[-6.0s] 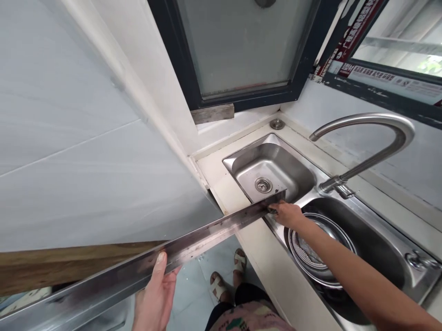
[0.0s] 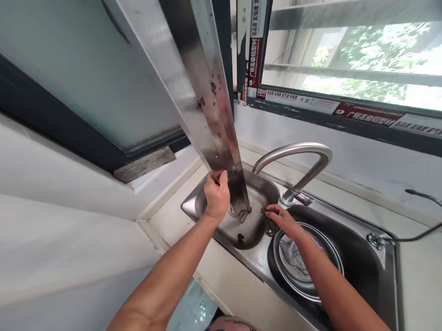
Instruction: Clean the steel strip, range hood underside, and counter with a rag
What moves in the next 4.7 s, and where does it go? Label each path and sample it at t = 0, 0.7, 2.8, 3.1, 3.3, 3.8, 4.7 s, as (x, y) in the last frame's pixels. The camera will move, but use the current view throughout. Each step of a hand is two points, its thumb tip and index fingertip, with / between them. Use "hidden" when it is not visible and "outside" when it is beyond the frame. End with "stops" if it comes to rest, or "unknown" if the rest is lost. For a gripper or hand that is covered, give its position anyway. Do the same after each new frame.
long stainless steel channel strip: (212, 129) (205, 146) (200, 149) (189, 151) (186, 151) (176, 158) (181, 166)
steel wool scrubber: (271, 225) (236, 229) hidden (239, 217) (241, 213) (245, 220) (240, 236)
left hand: (224, 172)/(222, 174) (208, 170)/(207, 175) (205, 168)/(206, 176) (199, 170)/(200, 174) (199, 169)/(199, 172) (198, 182)/(196, 182) (215, 193)/(217, 194)
right hand: (266, 213)/(266, 211) (242, 229)/(240, 226) unknown

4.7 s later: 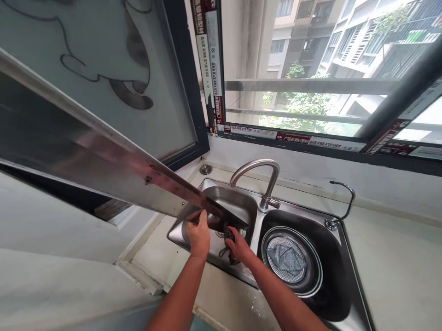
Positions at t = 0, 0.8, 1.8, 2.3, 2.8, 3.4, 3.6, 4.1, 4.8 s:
long stainless steel channel strip: (171, 191) (182, 178) (169, 160) (181, 149) (186, 157) (206, 154) (209, 154) (216, 166) (231, 158)
steel wool scrubber: (230, 240) (244, 232) (240, 223) (240, 223) (240, 223) (240, 223) (240, 223) (240, 223) hidden
left hand: (204, 210)/(206, 211) (205, 200)/(202, 203) (186, 174)/(181, 172) (196, 177)/(192, 177) (199, 178)/(196, 179) (213, 177)/(212, 177) (215, 177)/(215, 177) (222, 195)/(224, 196) (230, 192)/(230, 197)
right hand: (231, 232)/(232, 223) (238, 235)/(238, 227) (274, 200)/(274, 200) (276, 202)/(273, 201) (277, 203)/(272, 203) (278, 203)/(273, 205) (278, 203)/(274, 201) (279, 202)/(282, 196) unknown

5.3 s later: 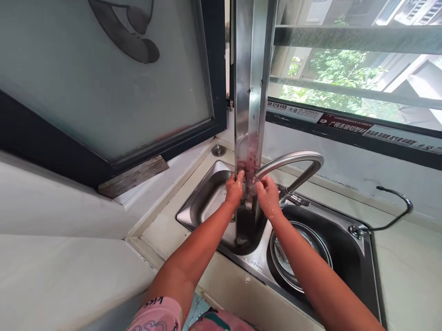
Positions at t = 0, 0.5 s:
long stainless steel channel strip: (249, 143) (246, 122)
left hand: (243, 171)/(244, 175) (241, 148)/(241, 149)

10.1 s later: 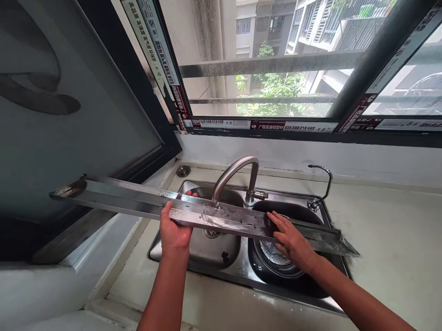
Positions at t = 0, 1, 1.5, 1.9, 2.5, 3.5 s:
long stainless steel channel strip: (217, 218) (271, 226) (258, 221) (245, 222) (215, 219) (186, 200)
left hand: (171, 202)/(180, 195) (222, 200)/(221, 208) (217, 202)/(212, 207) (204, 202)/(196, 202) (178, 200)/(165, 204) (200, 196)/(186, 199)
right hand: (277, 241)/(279, 247) (305, 238)/(309, 241) (300, 234)/(291, 227) (287, 234)/(283, 236) (264, 226)/(259, 228) (232, 206)/(235, 219)

